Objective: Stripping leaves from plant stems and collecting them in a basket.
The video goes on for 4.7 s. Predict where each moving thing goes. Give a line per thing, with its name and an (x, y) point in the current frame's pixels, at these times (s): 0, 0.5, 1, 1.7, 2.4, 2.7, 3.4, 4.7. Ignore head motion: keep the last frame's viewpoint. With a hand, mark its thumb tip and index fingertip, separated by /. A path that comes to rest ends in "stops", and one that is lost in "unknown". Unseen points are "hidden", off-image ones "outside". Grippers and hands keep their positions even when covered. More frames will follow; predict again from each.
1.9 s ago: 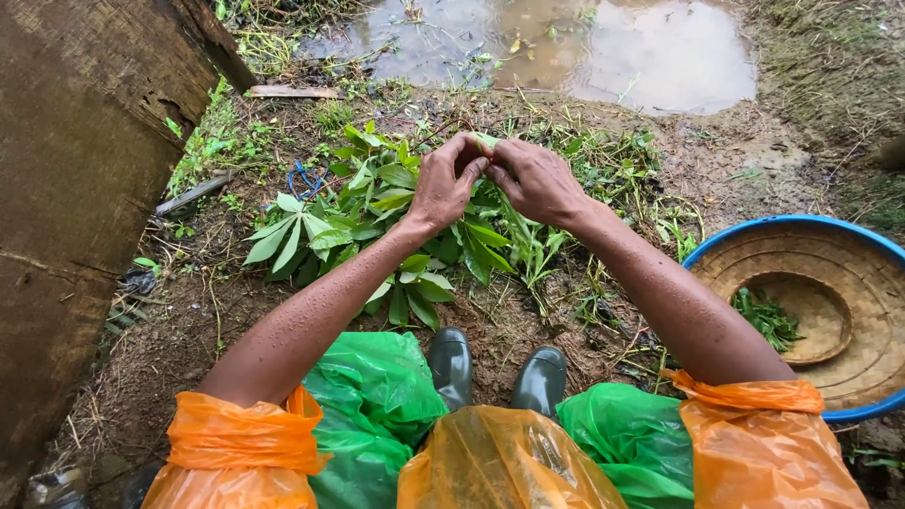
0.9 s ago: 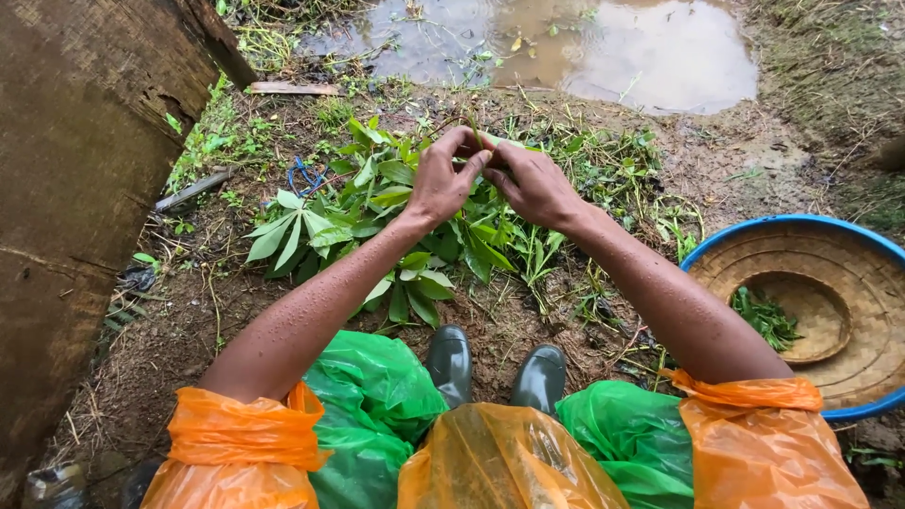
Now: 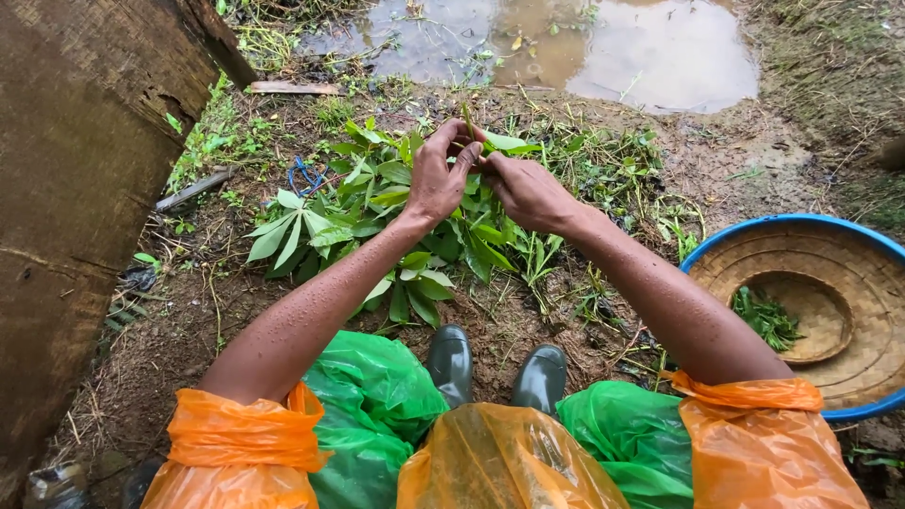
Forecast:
left hand: (479, 139)/(483, 136) (485, 145)/(492, 141) (484, 142)/(494, 135) (490, 136)/(481, 139) (495, 152)/(488, 150) (490, 163)/(489, 161) (475, 141)/(473, 143) (485, 156)/(477, 153)
right hand: (493, 183)/(489, 184) (509, 175)/(485, 180) (493, 177)/(491, 178) (502, 165)/(501, 182) (490, 178)/(495, 180) (494, 183)/(499, 184) (485, 168)/(487, 183) (482, 185)/(481, 190)

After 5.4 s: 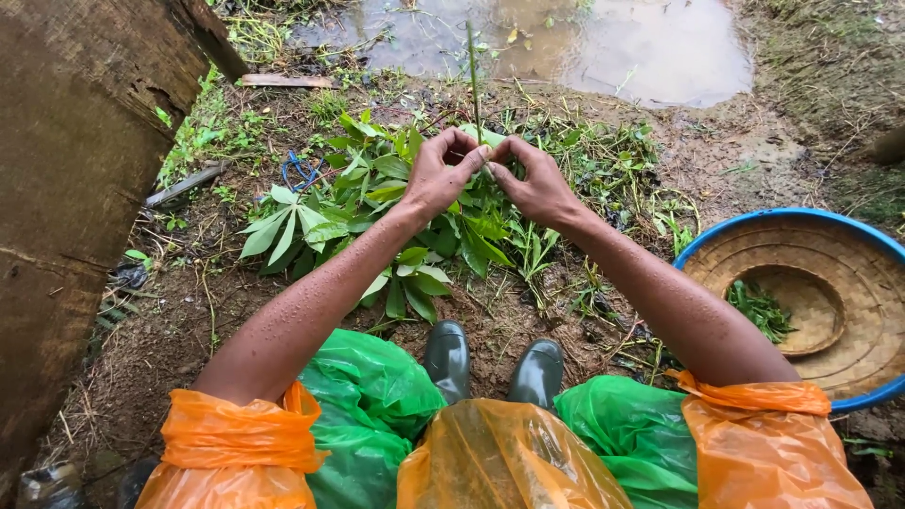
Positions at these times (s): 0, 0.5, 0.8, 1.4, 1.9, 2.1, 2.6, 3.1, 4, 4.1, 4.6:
right hand: (487, 173)/(485, 167) (486, 179)/(480, 169) (495, 176)/(489, 173) (503, 167)/(492, 173) (483, 177)/(484, 172) (488, 178)/(487, 176) (505, 173)/(488, 170) (478, 175)/(482, 170) (507, 172)/(498, 176) (498, 187)/(489, 182) (482, 183)/(484, 187)

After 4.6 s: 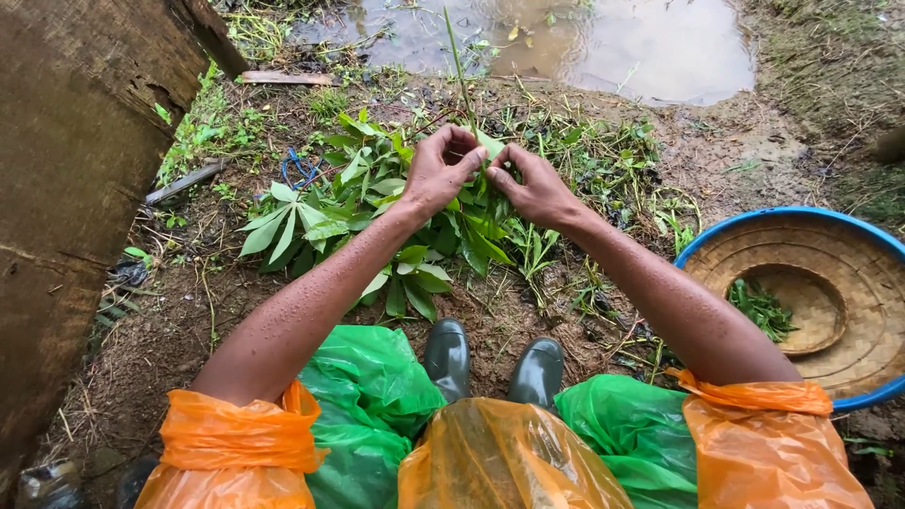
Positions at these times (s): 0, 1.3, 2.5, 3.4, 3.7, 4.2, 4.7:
thin green plant stem with small leaves: (474, 133) (476, 136) (472, 135) (464, 129) (470, 134) (448, 133) (434, 126)
left hand: (489, 148)/(477, 143) (483, 153)/(489, 145) (480, 151)/(488, 144) (476, 149)/(482, 140) (486, 160)/(487, 155) (494, 159)/(489, 160) (482, 140)/(469, 150)
right hand: (483, 181)/(485, 185) (492, 174)/(485, 170) (485, 174)/(487, 169) (489, 180)/(491, 181) (488, 179)/(491, 179) (491, 179)/(489, 185) (488, 160)/(490, 162)

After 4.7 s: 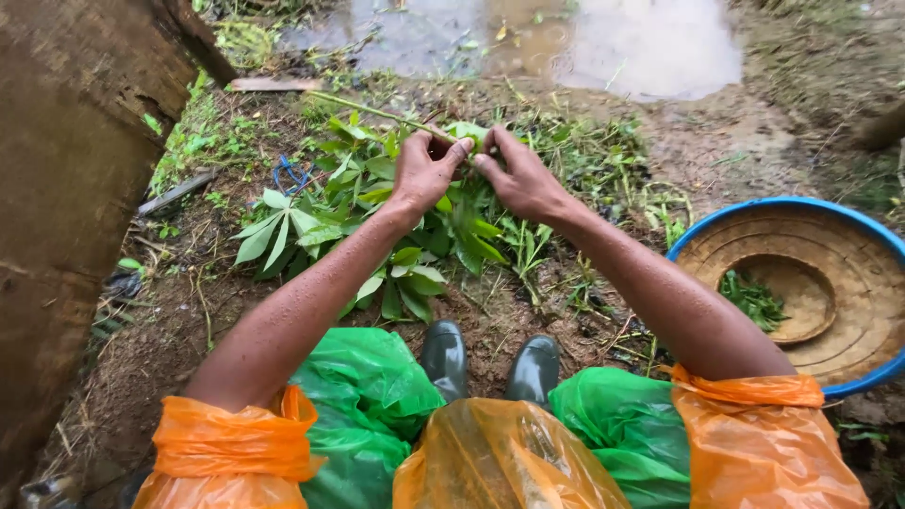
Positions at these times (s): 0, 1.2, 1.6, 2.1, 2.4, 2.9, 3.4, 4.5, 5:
thin green plant stem with small leaves: (424, 127) (419, 160) (429, 169) (429, 174) (433, 177) (428, 166) (435, 171) (427, 163) (417, 158)
left hand: (472, 140)/(460, 151) (474, 175)/(468, 171) (487, 187)/(478, 186) (492, 190)/(484, 192) (496, 197)/(486, 197) (487, 179)/(473, 183) (485, 196)/(474, 197) (477, 176)/(466, 179) (482, 185)/(472, 187)
right hand: (478, 160)/(481, 162) (467, 209)/(480, 192) (483, 220)/(486, 194) (490, 213)/(486, 206) (503, 207)/(489, 212) (491, 214)/(484, 213) (491, 216)/(486, 220) (491, 209)/(493, 217) (503, 213)/(490, 217)

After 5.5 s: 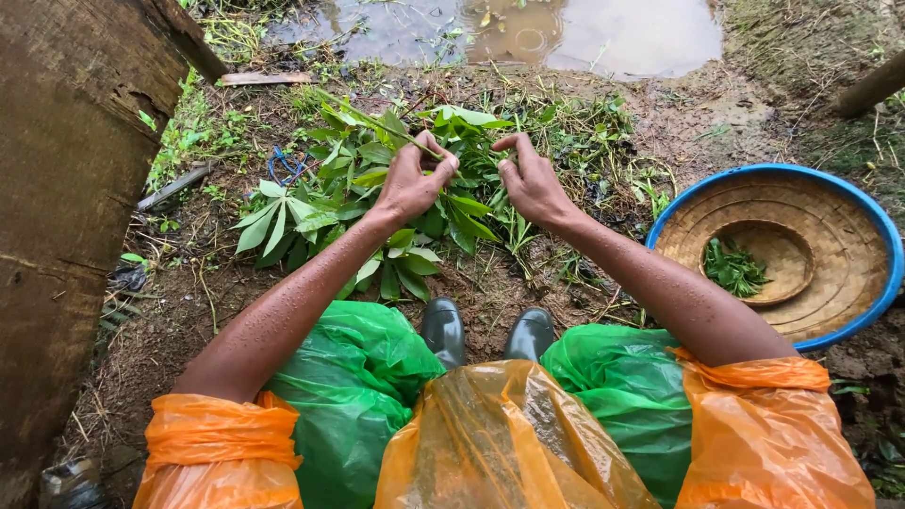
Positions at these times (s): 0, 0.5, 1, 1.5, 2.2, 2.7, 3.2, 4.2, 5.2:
thin green plant stem with small leaves: (403, 136) (448, 151) (439, 138) (431, 134) (429, 129) (452, 143) (475, 158) (465, 172) (455, 165)
left hand: (459, 158)/(451, 160) (486, 198)/(489, 186) (486, 188)/(484, 183) (478, 184)/(479, 173) (467, 178)/(468, 171) (465, 187)/(473, 171) (463, 193)/(465, 200) (467, 187)/(466, 191) (484, 179)/(485, 153)
right hand: (506, 164)/(493, 151) (490, 160)/(486, 159) (481, 167)/(477, 164) (492, 169)/(488, 166) (471, 180)/(473, 183) (480, 182)/(479, 190) (485, 195)/(482, 197) (493, 178)/(486, 186) (548, 128)/(561, 117)

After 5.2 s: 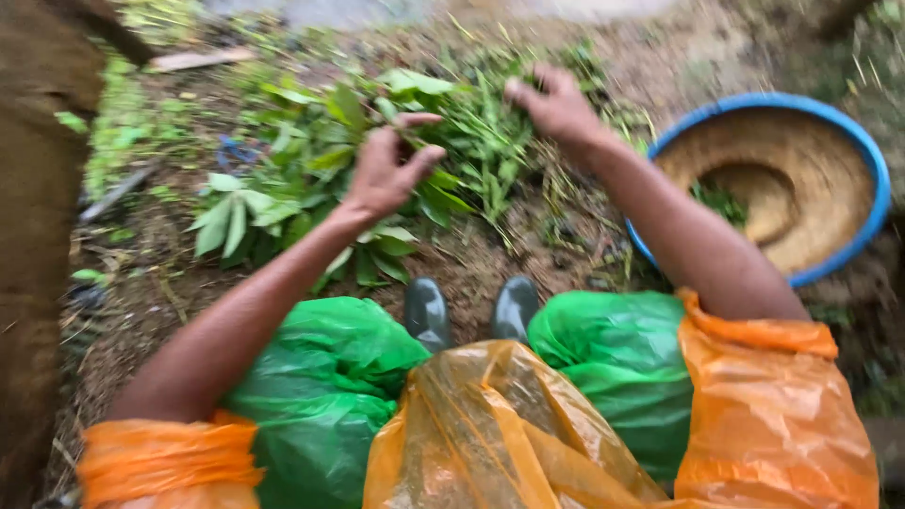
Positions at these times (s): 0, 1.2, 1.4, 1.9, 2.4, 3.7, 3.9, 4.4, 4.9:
thin green plant stem with small leaves: (410, 139) (519, 215) (508, 203) hidden hidden hidden hidden hidden hidden
leafy green plant sprig: hidden hidden hidden hidden hidden (420, 105) (421, 111) (417, 130) (417, 136)
left hand: (443, 150)/(442, 121) (520, 217)/(520, 209) (527, 228)/(520, 226) (483, 191)/(478, 186) (456, 154)/(462, 144) (387, 80)/(367, 73) (389, 86)/(387, 83) (387, 115)/(384, 106) (395, 88)/(396, 84)
right hand: (508, 85)/(523, 69) (640, 162)/(637, 165) (530, 185)/(523, 187) (565, 141)/(552, 148) (633, 91)/(626, 88) (414, 84)/(416, 77) (415, 104)/(417, 99) (411, 128)/(410, 126) (418, 127)/(408, 121)

